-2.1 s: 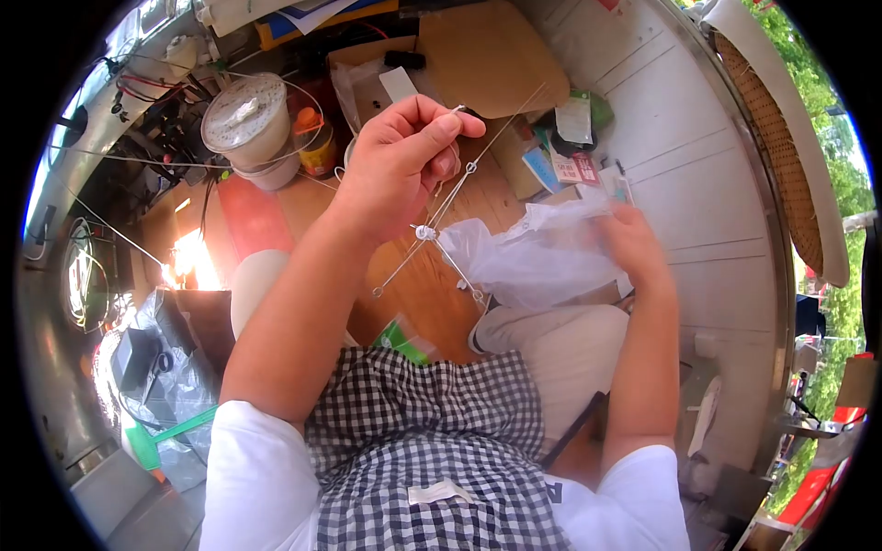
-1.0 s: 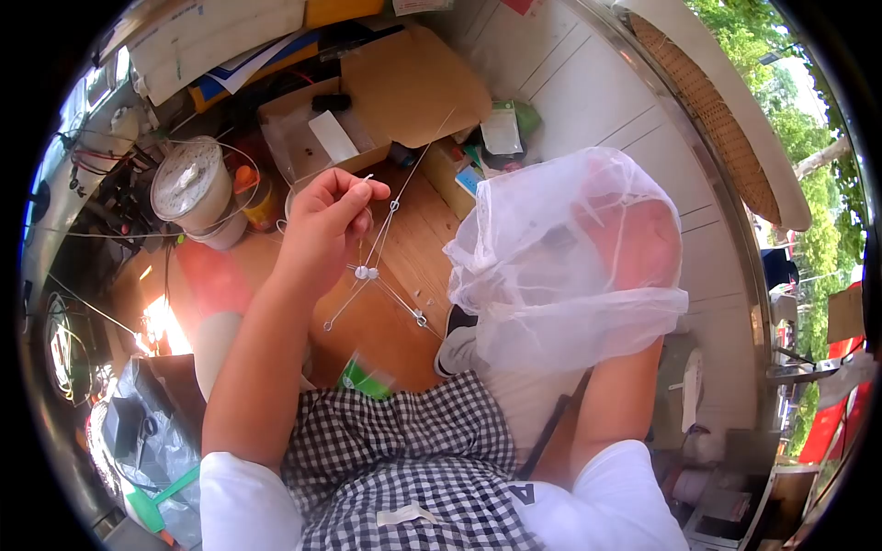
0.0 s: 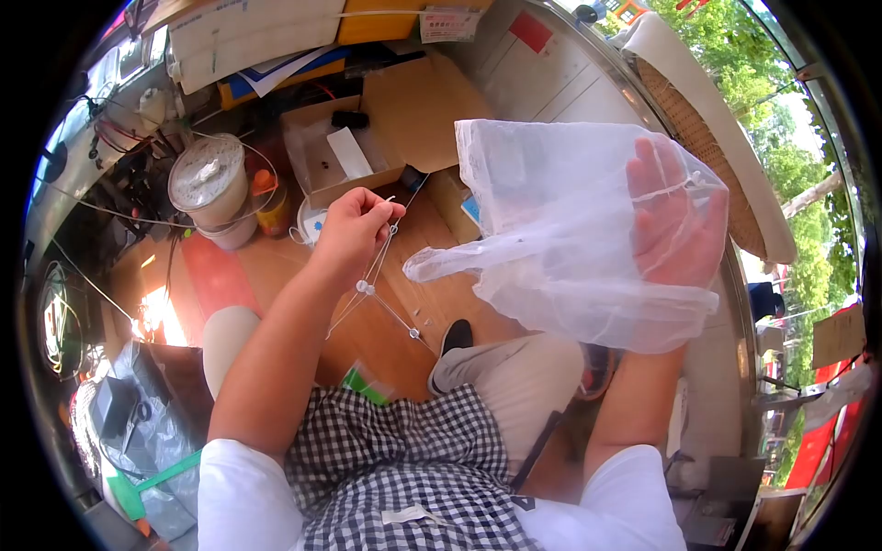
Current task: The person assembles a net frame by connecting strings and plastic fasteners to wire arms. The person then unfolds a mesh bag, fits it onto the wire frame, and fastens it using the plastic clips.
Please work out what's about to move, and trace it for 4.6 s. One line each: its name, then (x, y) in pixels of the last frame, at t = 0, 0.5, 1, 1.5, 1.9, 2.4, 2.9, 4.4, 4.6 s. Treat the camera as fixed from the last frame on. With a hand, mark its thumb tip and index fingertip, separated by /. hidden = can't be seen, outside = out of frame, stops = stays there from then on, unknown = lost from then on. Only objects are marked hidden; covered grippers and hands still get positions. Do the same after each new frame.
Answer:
folding wire frame with pull string: (365, 288) (387, 296) (384, 356) (422, 280) (384, 318) (391, 307) (393, 319) stops
white mesh bag: (586, 234) (601, 226) (563, 211) (554, 213) (566, 213) (563, 218) (574, 206) (476, 237) (485, 230)
left hand: (390, 203)/(385, 209) (424, 227)/(418, 232) (473, 311)/(473, 313) (473, 303)/(474, 307) (480, 301)/(482, 303) (475, 293)/(479, 294) (475, 318)/(475, 321) (396, 211)/(416, 191) (437, 243)/(447, 223)
right hand: (730, 189)/(661, 140) (731, 195)/(665, 137) (690, 173)/(625, 124) (689, 179)/(632, 119) (699, 172)/(631, 125) (696, 180)/(630, 131) (713, 178)/(653, 114) (538, 177)/(536, 153) (558, 156)/(536, 130)

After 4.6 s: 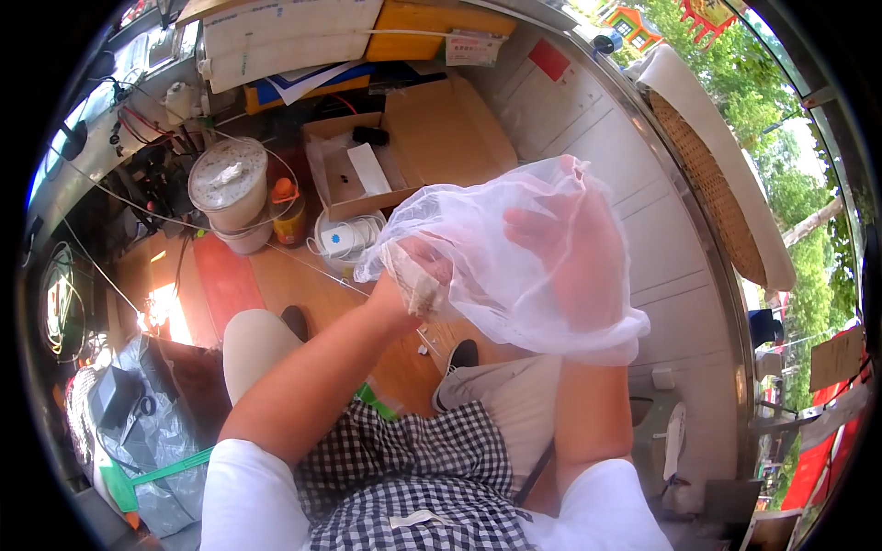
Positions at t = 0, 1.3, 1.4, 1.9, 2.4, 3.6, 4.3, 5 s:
folding wire frame with pull string: (418, 331) (414, 335) (415, 332) (310, 236) (312, 245) (310, 250) (321, 242) (328, 247)
white mesh bag: (513, 255) (471, 279) (474, 283) (437, 320) (436, 315) (406, 309) (416, 311) (413, 308)
left hand: (465, 263)/(474, 245) (444, 229)/(463, 222) (443, 231)/(461, 224) (463, 248)/(463, 241) (466, 241)/(464, 237) (474, 270)/(476, 258) (484, 273)/(483, 257) (481, 274)/(477, 266)
right hand: (588, 192)/(565, 164) (480, 271)/(505, 225) (473, 269)/(495, 224) (433, 330)/(416, 305) (468, 350)/(464, 332) (495, 259)/(495, 252) stops

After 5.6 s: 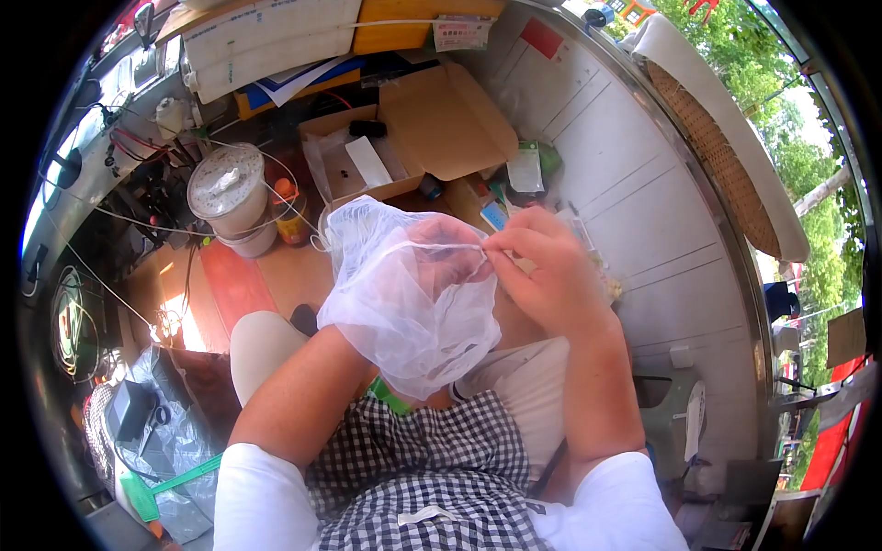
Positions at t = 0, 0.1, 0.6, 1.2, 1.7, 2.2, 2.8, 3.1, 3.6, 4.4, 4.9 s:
folding wire frame with pull string: (324, 241) (325, 242) (322, 244) (416, 257) (447, 258) (506, 263) (459, 231) (383, 247) (337, 278) (405, 284) (420, 256)
white mesh bag: (411, 296) (411, 297) (411, 297) (431, 290) (469, 274) (509, 269) (486, 257) (400, 265) (390, 332) (412, 302) (417, 267)
left hand: (478, 260)/(473, 249) (481, 266)/(474, 253) (479, 264)/(476, 246) (457, 271)/(460, 258) (435, 286)/(435, 272) (369, 273)/(358, 260) (476, 265)/(477, 242) (482, 252)/(487, 229) (454, 243)/(456, 234) (437, 245)/(432, 243) (421, 243)/(416, 246)
right hand: (500, 252)/(502, 249) (502, 258)/(502, 255) (510, 253)/(515, 249) (577, 198)/(583, 193) (654, 170)/(654, 168) (700, 153)/(694, 146) (621, 144)/(615, 139) (555, 171)/(553, 165) (518, 213)/(520, 206) (456, 241)/(463, 232) (453, 243)/(453, 233)

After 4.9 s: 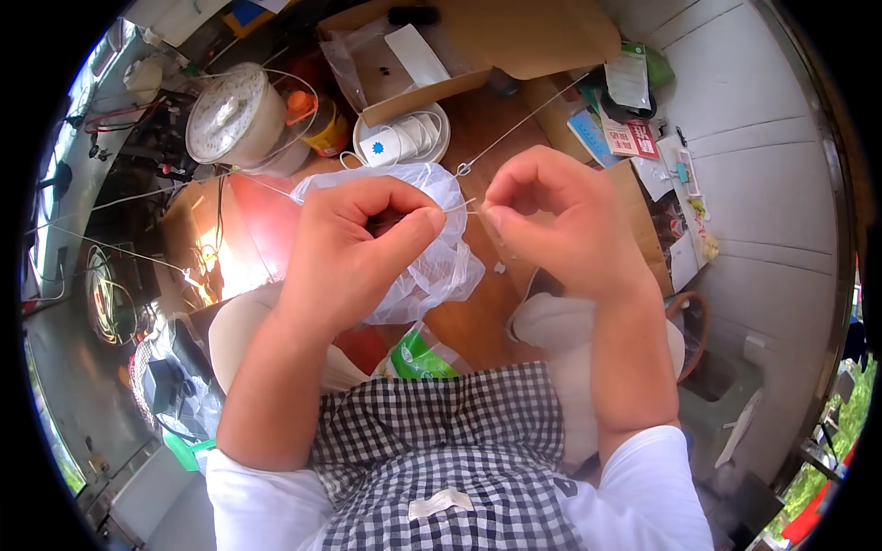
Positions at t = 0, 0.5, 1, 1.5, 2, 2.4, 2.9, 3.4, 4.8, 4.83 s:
folding wire frame with pull string: (434, 241) (449, 216) (432, 207) (401, 155) (468, 175) (420, 269) (427, 271) (429, 273) (460, 289) (462, 289)
white mesh bag: (427, 262) (448, 231) (432, 212) (407, 155) (443, 237) (414, 307) (425, 299) (438, 294) (466, 309) (467, 309)
round white plastic fastener: (499, 267) (499, 267) (499, 267) (512, 239) (524, 211) (611, 190) (649, 464) (670, 493) (656, 393) (656, 386)
left hand: (434, 220)/(430, 219) (435, 206)/(433, 202) (421, 193)/(423, 192) (428, 184)/(431, 183) (453, 200)/(454, 201) (448, 210)/(450, 214) (464, 206)/(464, 210) (453, 180)/(456, 183) (503, 225)/(503, 220) (503, 226)/(504, 220)
right hand: (497, 217)/(498, 198) (529, 203)/(532, 205) (503, 256)/(508, 253) (496, 269)/(507, 262) (523, 213)/(519, 214) (607, 148)/(588, 139) (588, 169)/(553, 148) (568, 188)/(546, 166) (550, 231)/(539, 205) (549, 231)/(538, 204)

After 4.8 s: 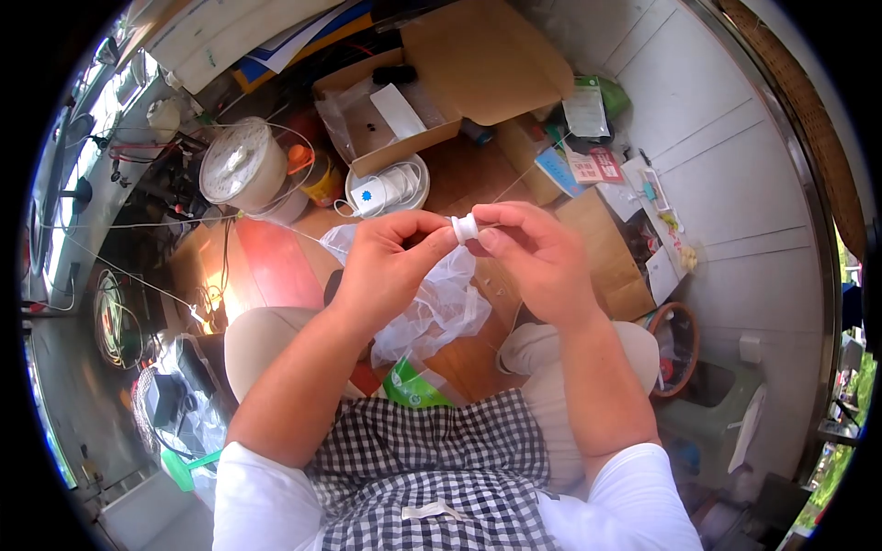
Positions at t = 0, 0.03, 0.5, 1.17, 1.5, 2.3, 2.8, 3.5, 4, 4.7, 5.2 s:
folding wire frame with pull string: (425, 289) (426, 289) (432, 286) (441, 284) (451, 283) (459, 284) (461, 284) (452, 295) (452, 296) (452, 292) (449, 289)
white mesh bag: (430, 306) (431, 305) (437, 302) (447, 301) (457, 298) (463, 300) (464, 300) (462, 310) (460, 305) stops
round white plastic fastener: (464, 229) (464, 228) (470, 230) (476, 231) (472, 223) (477, 229) (479, 232) (470, 252) (459, 258) (443, 253) (430, 249)
left hand: (453, 234)/(456, 233) (454, 235)/(457, 233) (458, 239)/(461, 232) (467, 237)/(472, 230) (469, 230)/(472, 226) (467, 236)/(477, 231) (472, 235)/(480, 231) (480, 266)/(471, 245) (470, 269)/(477, 253) (473, 247)/(474, 250) (471, 245)/(469, 250)
right hand: (490, 234)/(479, 215) (489, 234)/(479, 215) (494, 226)/(481, 219) (497, 226)/(490, 230) (502, 221)/(488, 215) (500, 228)/(492, 223) (499, 240)/(499, 235) (513, 233)/(516, 232) (515, 232)/(516, 229) (518, 233)/(516, 232) (487, 251)/(485, 243)

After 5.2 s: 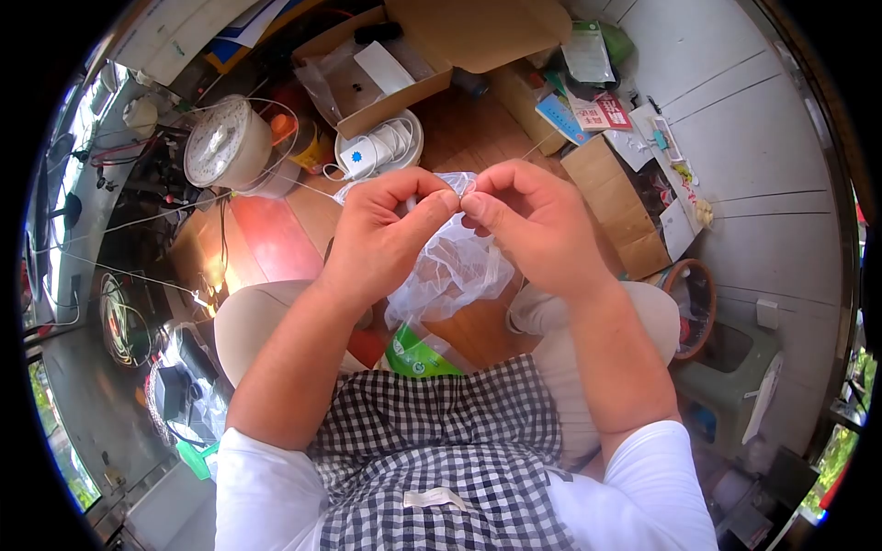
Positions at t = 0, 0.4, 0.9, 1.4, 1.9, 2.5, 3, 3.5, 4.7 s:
folding wire frame with pull string: (431, 251) (426, 245) (424, 244) (431, 259) (426, 240) (422, 233) (419, 229) (417, 228) (465, 150)
white mesh bag: (448, 264) (443, 258) (444, 257) (444, 272) (439, 257) (425, 256) (425, 251) (431, 235) (469, 142)
round white plastic fastener: (408, 207) (398, 197) (395, 194) (415, 214) (380, 187) (372, 190) (393, 207) (416, 226) (465, 151)
left hand: (453, 198)/(453, 204) (445, 188)/(446, 191) (440, 186)/(439, 188) (457, 216)/(454, 219) (421, 176)/(426, 182) (412, 178)/(417, 177) (399, 177)/(414, 172) (321, 150)/(342, 149) (391, 148)/(385, 168)
right hand: (472, 203)/(470, 194) (473, 205)/(473, 200) (475, 190)/(473, 180) (484, 190)/(484, 191) (481, 193)/(482, 187) (442, 229)/(439, 206) (446, 221)/(443, 204) (504, 167)/(505, 157) (499, 241)/(499, 236)

